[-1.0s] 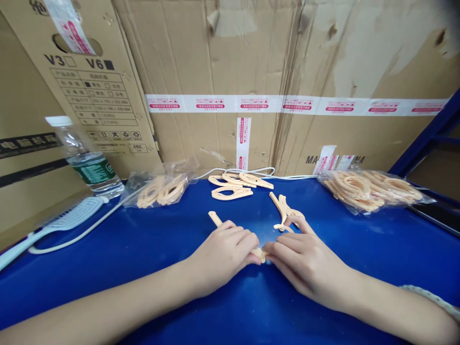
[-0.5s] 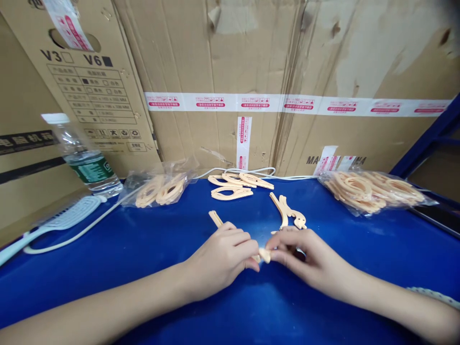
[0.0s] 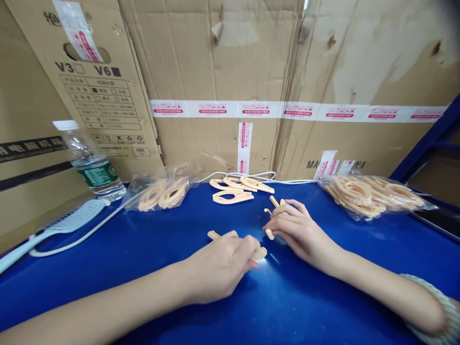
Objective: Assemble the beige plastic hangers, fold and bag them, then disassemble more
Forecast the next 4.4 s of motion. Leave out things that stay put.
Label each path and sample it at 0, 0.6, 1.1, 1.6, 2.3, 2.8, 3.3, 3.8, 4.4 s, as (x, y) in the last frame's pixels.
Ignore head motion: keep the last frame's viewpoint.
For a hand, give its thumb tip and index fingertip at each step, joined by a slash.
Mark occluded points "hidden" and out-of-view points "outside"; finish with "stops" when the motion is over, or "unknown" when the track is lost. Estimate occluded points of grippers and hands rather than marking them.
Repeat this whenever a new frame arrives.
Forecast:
beige hanger arm: (237, 246) (234, 224) (231, 223) (234, 224) (233, 222) (233, 221) (233, 221) (232, 222) (232, 228)
beige hanger hook: (271, 219) (268, 224) (268, 215) (257, 214) (254, 216) stops
beige hanger arm: (277, 205) (277, 205) (277, 205) (277, 205) (273, 212) stops
small beige hanger clip pieces: (284, 203) (284, 203) (284, 203) (284, 203) (284, 203) (284, 203) (294, 214) (292, 210) (291, 211)
left hand: (256, 260)/(256, 263) (243, 245)/(247, 250) (240, 242)/(246, 247) (244, 244)/(247, 249) (241, 241)/(247, 246) (241, 240)/(246, 245) (240, 240)/(245, 246) (241, 241)/(248, 243) (215, 204)/(222, 195)
right hand: (274, 229)/(265, 236) (279, 232)/(264, 230) (269, 247)/(249, 235) (269, 245)/(252, 233) (280, 235)/(270, 233) (310, 231)/(292, 215) (304, 227)/(299, 230) (298, 220)/(289, 215) (298, 214)/(285, 214)

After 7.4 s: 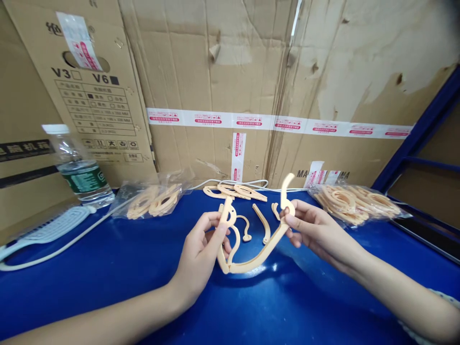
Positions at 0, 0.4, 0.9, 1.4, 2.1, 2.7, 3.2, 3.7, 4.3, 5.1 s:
beige folding hanger: (248, 254) (241, 275) (230, 300) (229, 308) (227, 311) (220, 277) (233, 274) (234, 271) (247, 254) (231, 248)
small beige hanger clip piece: (286, 194) (291, 227) (292, 247) (304, 273) (309, 293) (294, 192) (281, 215) stops
beige hanger arm: hidden hidden hidden hidden hidden hidden hidden hidden (264, 237) (293, 238)
left hand: (232, 223)/(230, 224) (254, 256)/(253, 262) (257, 261)/(249, 282) (257, 267)/(240, 289) (257, 268)/(242, 292) (253, 244)/(254, 257) (248, 244)/(247, 238) (244, 244)/(251, 233) (249, 242)/(255, 252) (237, 226)/(235, 253)
right hand: (283, 220)/(288, 221) (269, 249)/(279, 242) (267, 257)/(261, 262) (277, 268)/(261, 278) (274, 279)/(262, 282) (289, 210)/(282, 210) (288, 215)/(283, 210) (259, 329)/(243, 326) (262, 278)/(257, 284) (272, 263)/(269, 276)

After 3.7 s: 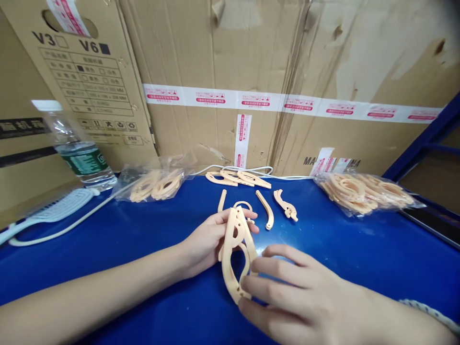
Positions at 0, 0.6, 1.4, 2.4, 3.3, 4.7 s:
beige folding hanger: (238, 254) (250, 238) (234, 232) (242, 236) (242, 238) (241, 246)
beige hanger arm: hidden (269, 223) (301, 224) (266, 206) (270, 207) (270, 207)
beige hanger hook: hidden hidden (244, 229) (253, 239) (252, 243) (235, 267)
left hand: (248, 229)/(255, 218) (253, 226)/(258, 236) (241, 210)/(238, 237) (247, 215)/(245, 238) (251, 219)/(250, 235) (249, 239)/(253, 230)
right hand: (262, 309)/(246, 305) (266, 261)/(259, 266) (277, 247)/(272, 260) (266, 227)/(254, 222) (267, 258)/(246, 249) (264, 237)/(261, 244)

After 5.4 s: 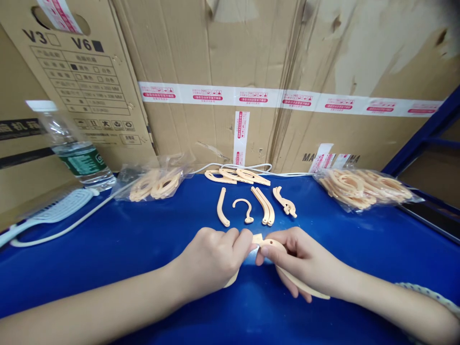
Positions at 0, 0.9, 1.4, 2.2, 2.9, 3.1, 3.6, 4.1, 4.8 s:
beige folding hanger: (241, 251) (213, 258) (220, 253) (232, 238) (238, 222) (233, 238) (233, 240) (221, 216) (211, 209)
small beige hanger clip piece: (295, 276) (300, 185) (287, 194) (283, 195) stops
beige hanger hook: (232, 280) (229, 270) (241, 268) (251, 225) (282, 218) (284, 222) (279, 230) (290, 228) (259, 218)
left hand: (245, 243)/(240, 252) (246, 218)/(236, 238) (246, 211)/(238, 227) (228, 205)/(231, 209) (256, 246)/(263, 237) (255, 248)/(255, 254) (248, 252)/(248, 266) (241, 237)/(246, 243) (206, 227)/(222, 224)
right hand: (257, 250)/(260, 268) (306, 179)/(291, 185) (297, 195)/(285, 198) (263, 274)/(250, 247) (266, 254)/(263, 240) (265, 260)/(262, 245) (260, 275)/(260, 259) (270, 224)/(273, 235) (264, 228)/(262, 228)

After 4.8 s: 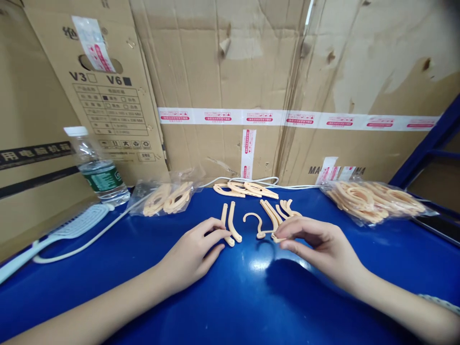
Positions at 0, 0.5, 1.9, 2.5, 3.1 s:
beige hanger hook: (273, 233) (257, 221) (257, 219) stops
left hand: (220, 242)/(236, 239) (239, 276)/(250, 248) (231, 246)/(239, 247) (234, 256)/(244, 247) (234, 255)/(243, 238)
right hand: (279, 244)/(277, 244) (266, 235)/(259, 239) (290, 223)/(282, 226) (278, 238)/(270, 233) (268, 255)/(255, 240)

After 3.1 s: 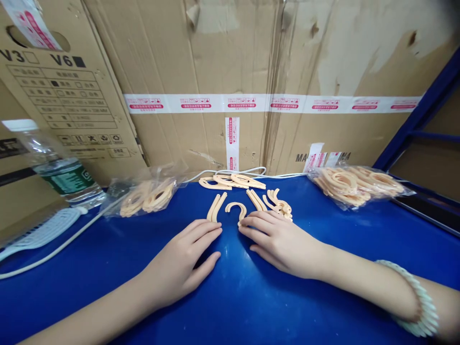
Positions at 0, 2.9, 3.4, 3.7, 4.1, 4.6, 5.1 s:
beige folding hanger: (247, 180) (247, 180) (247, 180) (247, 180) (247, 181) (247, 179) (261, 175)
left hand: (216, 252)/(226, 232) (208, 253)/(223, 240) (207, 255)/(223, 240) (205, 254)/(223, 242) (206, 253)/(224, 243) (205, 255)/(225, 246) (209, 254)/(227, 240)

